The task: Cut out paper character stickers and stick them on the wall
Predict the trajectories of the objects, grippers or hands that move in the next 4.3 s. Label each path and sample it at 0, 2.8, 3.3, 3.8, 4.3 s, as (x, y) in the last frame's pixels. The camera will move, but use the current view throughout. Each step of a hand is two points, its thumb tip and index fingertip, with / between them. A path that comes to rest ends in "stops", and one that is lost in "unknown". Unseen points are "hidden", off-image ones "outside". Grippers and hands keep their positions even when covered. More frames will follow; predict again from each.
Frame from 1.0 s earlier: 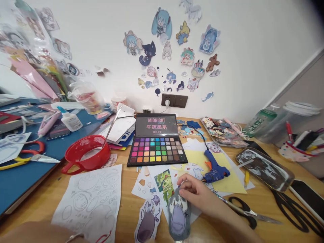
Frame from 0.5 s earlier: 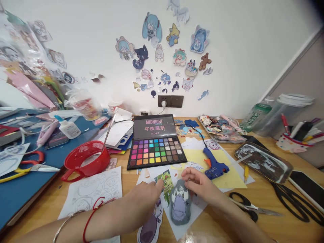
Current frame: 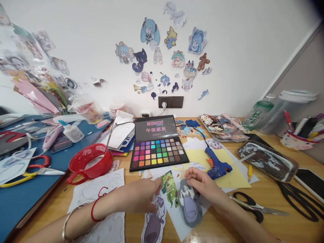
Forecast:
white-edged purple character cutout: (154, 223) (201, 81) stops
gray-edged purple character cutout: (189, 203) hidden hidden (182, 188) (184, 206)
right hand: (187, 182)/(186, 178) (201, 80)/(205, 78) (198, 90)/(198, 84) (190, 139)/(183, 135) (190, 226)/(180, 186)

